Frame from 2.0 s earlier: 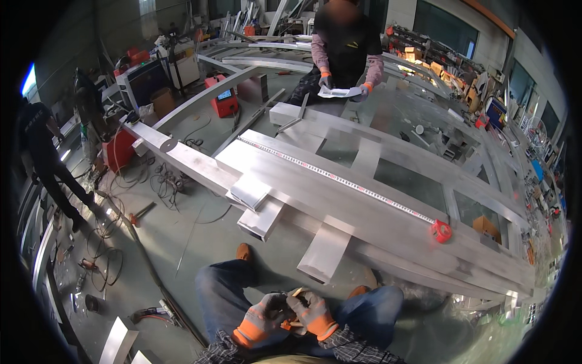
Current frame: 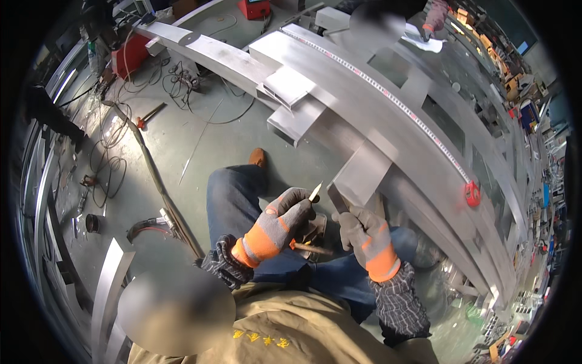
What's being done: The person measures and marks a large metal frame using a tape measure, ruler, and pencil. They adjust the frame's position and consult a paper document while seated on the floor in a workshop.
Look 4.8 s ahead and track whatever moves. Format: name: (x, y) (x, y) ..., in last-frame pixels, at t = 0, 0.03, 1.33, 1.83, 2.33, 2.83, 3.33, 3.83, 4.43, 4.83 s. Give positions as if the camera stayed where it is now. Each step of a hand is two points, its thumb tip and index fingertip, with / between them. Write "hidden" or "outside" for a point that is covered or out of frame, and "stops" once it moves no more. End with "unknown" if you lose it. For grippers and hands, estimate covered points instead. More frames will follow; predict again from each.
wooden pencil: (313, 194) (313, 197) hidden hidden (282, 235) (282, 235) (282, 235) (281, 236) (279, 237) (279, 242)
dark flat knife blade: (337, 199) (333, 201) (284, 233) (279, 231) hidden hidden hidden (274, 232) (290, 226) (274, 234)
left hand: (309, 202)/(315, 199) (309, 206)/(316, 203) (285, 242)/(288, 230) (282, 241)/(283, 243) (280, 238)/(281, 244) (279, 246)/(283, 249) (278, 241)/(281, 244) (283, 243)/(285, 243) (277, 245)/(278, 245) (278, 244)/(279, 248)
right hand: (347, 219)/(337, 223) (342, 220)/(333, 223) (301, 246)/(294, 251) (297, 243)/(290, 246) (307, 238)/(303, 237) (293, 251)/(287, 247) (305, 231)/(297, 226) (292, 251)/(286, 249) (296, 243)/(289, 244) (289, 249)/(282, 248)

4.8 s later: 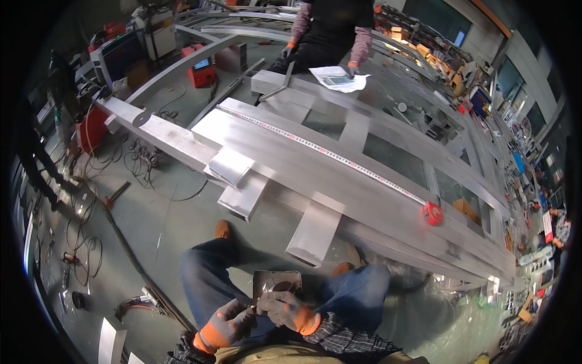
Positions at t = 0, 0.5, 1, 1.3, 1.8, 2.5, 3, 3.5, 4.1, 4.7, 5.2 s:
wooden pencil: (252, 308) (252, 303) (254, 301) (255, 300) (256, 298) (236, 291) (182, 279) (189, 277) stops
dark flat knife blade: (247, 301) (248, 301) (249, 301) (250, 299) (261, 289) (274, 274) (355, 202) (349, 211) (349, 214) (352, 213) (354, 212)
left hand: (251, 311)/(254, 314) (249, 308)/(254, 311) (254, 305)/(258, 308) (254, 304)/(259, 310) (252, 303)/(259, 307) (235, 297)/(238, 298) (186, 273)/(190, 269) (195, 273)/(197, 272) stops
right hand: (265, 312)/(258, 313) (273, 304)/(265, 302) (269, 313)/(266, 317) (271, 305)/(267, 315) (272, 303)/(269, 301) (278, 273)/(272, 276) (359, 220)/(365, 212) (353, 225)/(357, 217) (355, 229)/(359, 222) stops

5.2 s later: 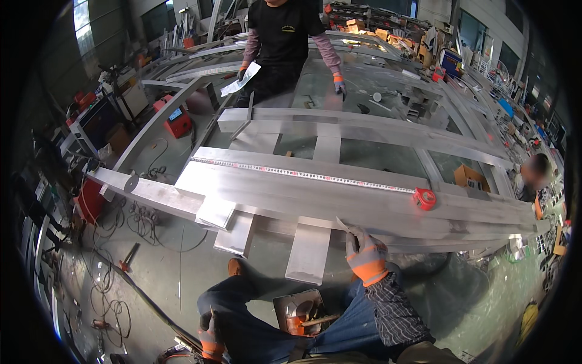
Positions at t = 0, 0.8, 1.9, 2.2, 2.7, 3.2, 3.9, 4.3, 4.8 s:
wooden pencil: (213, 318) (215, 315) (216, 317) (216, 315) (251, 307) (260, 317) (274, 331) stops
dark flat knife blade: (343, 224) (347, 221) (348, 223) (346, 223) (317, 250) (274, 320) (281, 313) (281, 322) (271, 330)
left hand: (213, 315)/(216, 314) (217, 314)/(221, 313) (218, 313)/(220, 313) (219, 314)/(221, 313) (250, 312)/(254, 306) (279, 331)/(284, 326) (271, 337)/(275, 337) (272, 337)/(276, 338) (275, 337)/(280, 335)
right hand: (350, 236)/(352, 230) (354, 234)/(355, 227) (350, 234)/(352, 227) (349, 234)/(351, 228) (322, 264)/(320, 264) (287, 327)/(284, 328) (295, 317)/(290, 325) (294, 326)/(290, 331) (287, 333)/(285, 340)

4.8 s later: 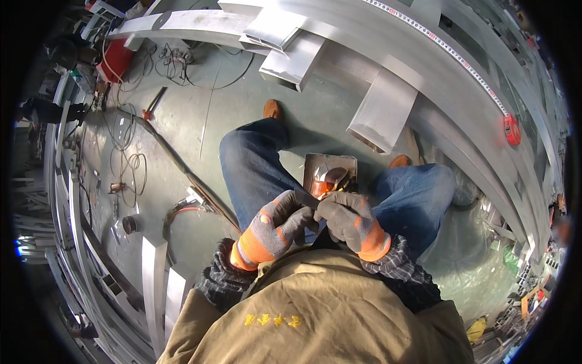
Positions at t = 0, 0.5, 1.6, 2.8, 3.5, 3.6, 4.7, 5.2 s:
wooden pencil: (311, 203) (310, 205) hidden hidden (309, 205) (308, 205) (247, 191) (253, 183)
dark flat knife blade: (307, 199) (329, 178) (304, 201) (306, 203) (319, 188) (322, 184) hidden hidden
left hand: (311, 212)/(316, 209) (306, 212)/(310, 213) (305, 209)/(312, 214) (306, 211)/(310, 214) (306, 214)/(312, 216) (306, 213)/(311, 216) (242, 169)/(251, 169) (247, 163)/(253, 164)
right hand: (325, 209)/(320, 218) (345, 190)/(335, 199) (327, 206)/(318, 219) (325, 211)/(318, 220) (331, 201)/(324, 212) (333, 200)/(326, 210) (332, 176)/(333, 174) (334, 181)/(338, 178)

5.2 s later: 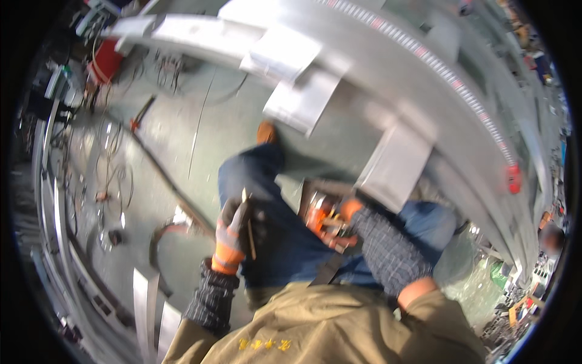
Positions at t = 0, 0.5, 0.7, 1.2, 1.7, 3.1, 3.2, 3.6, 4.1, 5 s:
wooden pencil: (249, 226) (314, 214) (339, 225) (352, 232) (481, 181) (482, 130) stops
left hand: (243, 206)/(249, 205) (295, 196)/(300, 182) (321, 209)/(327, 199) (316, 211)/(323, 207) (239, 156)/(246, 164) (271, 144)/(266, 140) stops
right hand: (328, 209)/(332, 205) (324, 240)/(334, 210) (340, 242)/(354, 210) (373, 242)/(360, 233) (477, 167)/(484, 147) (473, 125)/(486, 113) stops

